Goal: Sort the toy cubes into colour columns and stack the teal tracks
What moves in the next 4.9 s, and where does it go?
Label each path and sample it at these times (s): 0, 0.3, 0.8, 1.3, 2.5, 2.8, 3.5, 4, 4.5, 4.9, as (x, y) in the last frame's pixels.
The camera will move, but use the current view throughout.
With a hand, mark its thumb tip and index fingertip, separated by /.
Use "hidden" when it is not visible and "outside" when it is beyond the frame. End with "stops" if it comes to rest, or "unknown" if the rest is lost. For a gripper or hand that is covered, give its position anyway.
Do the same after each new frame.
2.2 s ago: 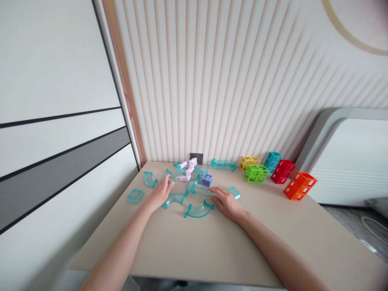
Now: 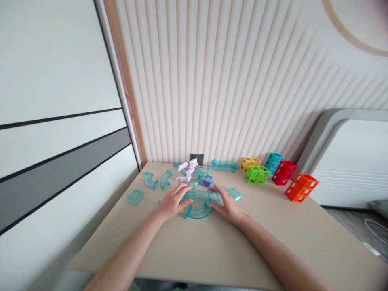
straight translucent teal track: (204, 195) (204, 196) (201, 191) (200, 190) (201, 187) (201, 187) (203, 186) (203, 187) (203, 186) (203, 189)
left hand: (190, 199)/(193, 188) (191, 200)/(194, 188) (188, 195)/(191, 184) (189, 194)/(190, 187) (188, 194)/(186, 179) (188, 193)/(186, 179) (188, 193)/(187, 178) (188, 193)/(187, 180) (186, 192)/(186, 180) (184, 189)/(184, 185)
right hand: (210, 205)/(213, 183) (210, 206)/(212, 184) (212, 198)/(211, 184) (214, 198)/(212, 184) (218, 193)/(215, 185) (218, 195)/(214, 183) (219, 191)/(214, 183) stops

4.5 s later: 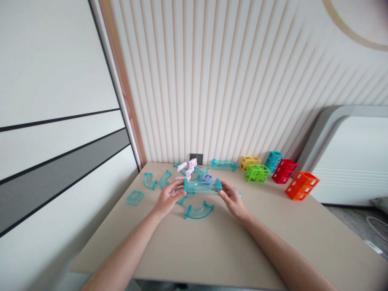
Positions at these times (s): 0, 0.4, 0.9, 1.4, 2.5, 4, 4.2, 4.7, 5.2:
straight translucent teal track: (202, 186) (202, 189) (202, 187) (202, 186) (201, 186) (199, 187) (199, 187) (217, 168) (224, 173)
left hand: (185, 192)/(186, 180) (183, 189)/(183, 185) (182, 186)/(183, 181) (187, 191)/(185, 179) (187, 189)/(185, 179) (191, 192)/(190, 182) (190, 192)/(189, 181) (188, 189)/(188, 182) (190, 192)/(191, 188)
right hand: (220, 192)/(214, 182) (220, 191)/(210, 183) (219, 190)/(212, 182) (219, 191)/(213, 182) (216, 194)/(214, 176) (197, 199)/(197, 190) (198, 198)/(197, 189) (216, 176)/(216, 170) (224, 177)/(223, 172)

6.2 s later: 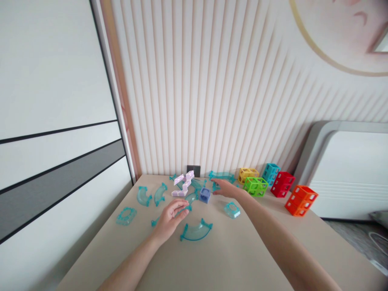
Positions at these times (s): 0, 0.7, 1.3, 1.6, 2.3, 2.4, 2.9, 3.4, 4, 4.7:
left hand: (187, 210)/(188, 207) (189, 212)/(190, 207) (189, 212)/(190, 208) (189, 212)/(189, 208) (190, 215)/(190, 209) (190, 215)/(190, 209) (190, 215)/(192, 209) (173, 202)/(177, 198) (180, 210)/(183, 209) (181, 195)/(187, 186)
right hand: (214, 194)/(210, 180) (222, 196)/(215, 179) (221, 194)/(214, 180) (229, 190)/(228, 175) (236, 194)/(236, 183) (235, 194)/(235, 183) (236, 192)/(235, 186) (239, 196)/(237, 185) (228, 200)/(223, 198) (218, 191)/(213, 187)

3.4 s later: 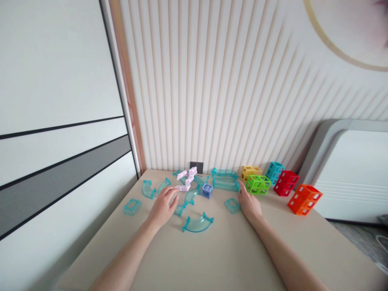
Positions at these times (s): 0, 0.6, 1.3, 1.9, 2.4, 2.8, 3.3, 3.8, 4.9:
pale pink zigzag stair piece: (186, 179) (186, 179) (186, 179) (188, 174) (165, 165) (163, 170) (162, 174) (166, 174) (164, 178)
straight translucent teal track: hidden hidden (201, 177) (199, 178) (195, 175) (195, 171) (194, 175) (195, 176) (226, 177)
left hand: (176, 195)/(180, 191) (183, 203)/(186, 203) (184, 189)/(190, 181) (188, 186)/(192, 184) (164, 179)/(170, 175) unknown
right hand: (241, 192)/(240, 182) (230, 196)/(225, 194) (220, 187)/(215, 183) (207, 179)/(205, 177) (204, 176)/(200, 174) (205, 175)/(201, 174) (205, 179)/(200, 175) (208, 177)/(203, 173) (238, 183)/(235, 176)

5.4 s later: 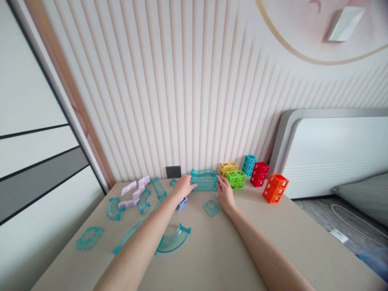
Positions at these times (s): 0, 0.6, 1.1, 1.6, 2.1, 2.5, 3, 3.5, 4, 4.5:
left hand: (196, 186)/(192, 183) (195, 188)/(191, 187) (194, 187)/(191, 189) (195, 187)/(192, 189) (193, 191)/(190, 191) (192, 191)/(190, 190) (194, 191)/(192, 190) (174, 187)/(178, 188) (158, 198)/(168, 194) (159, 197)/(166, 196)
right hand: (218, 183)/(215, 176) (218, 185)/(216, 177) (218, 187)/(216, 183) (218, 186)/(217, 190) (217, 190)/(218, 193) (218, 190)/(217, 193) (219, 189)/(218, 193) stops

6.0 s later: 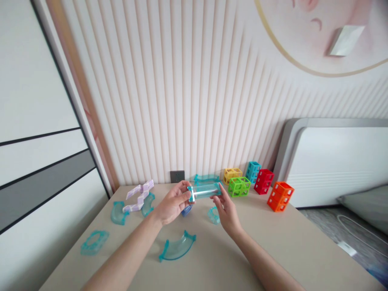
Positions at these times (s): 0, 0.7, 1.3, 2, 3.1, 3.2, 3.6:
left hand: (191, 192)/(189, 187) (198, 188)/(199, 180) (198, 186)/(200, 180) (198, 189)/(197, 193) (195, 193)/(195, 199) (194, 191)/(195, 196) (175, 202)/(180, 201)
right hand: (215, 196)/(218, 183) (222, 185)/(221, 179) (222, 185)/(222, 179) (224, 187)/(221, 185) (223, 196)/(222, 199) (223, 196)/(223, 199) (228, 200)/(223, 198)

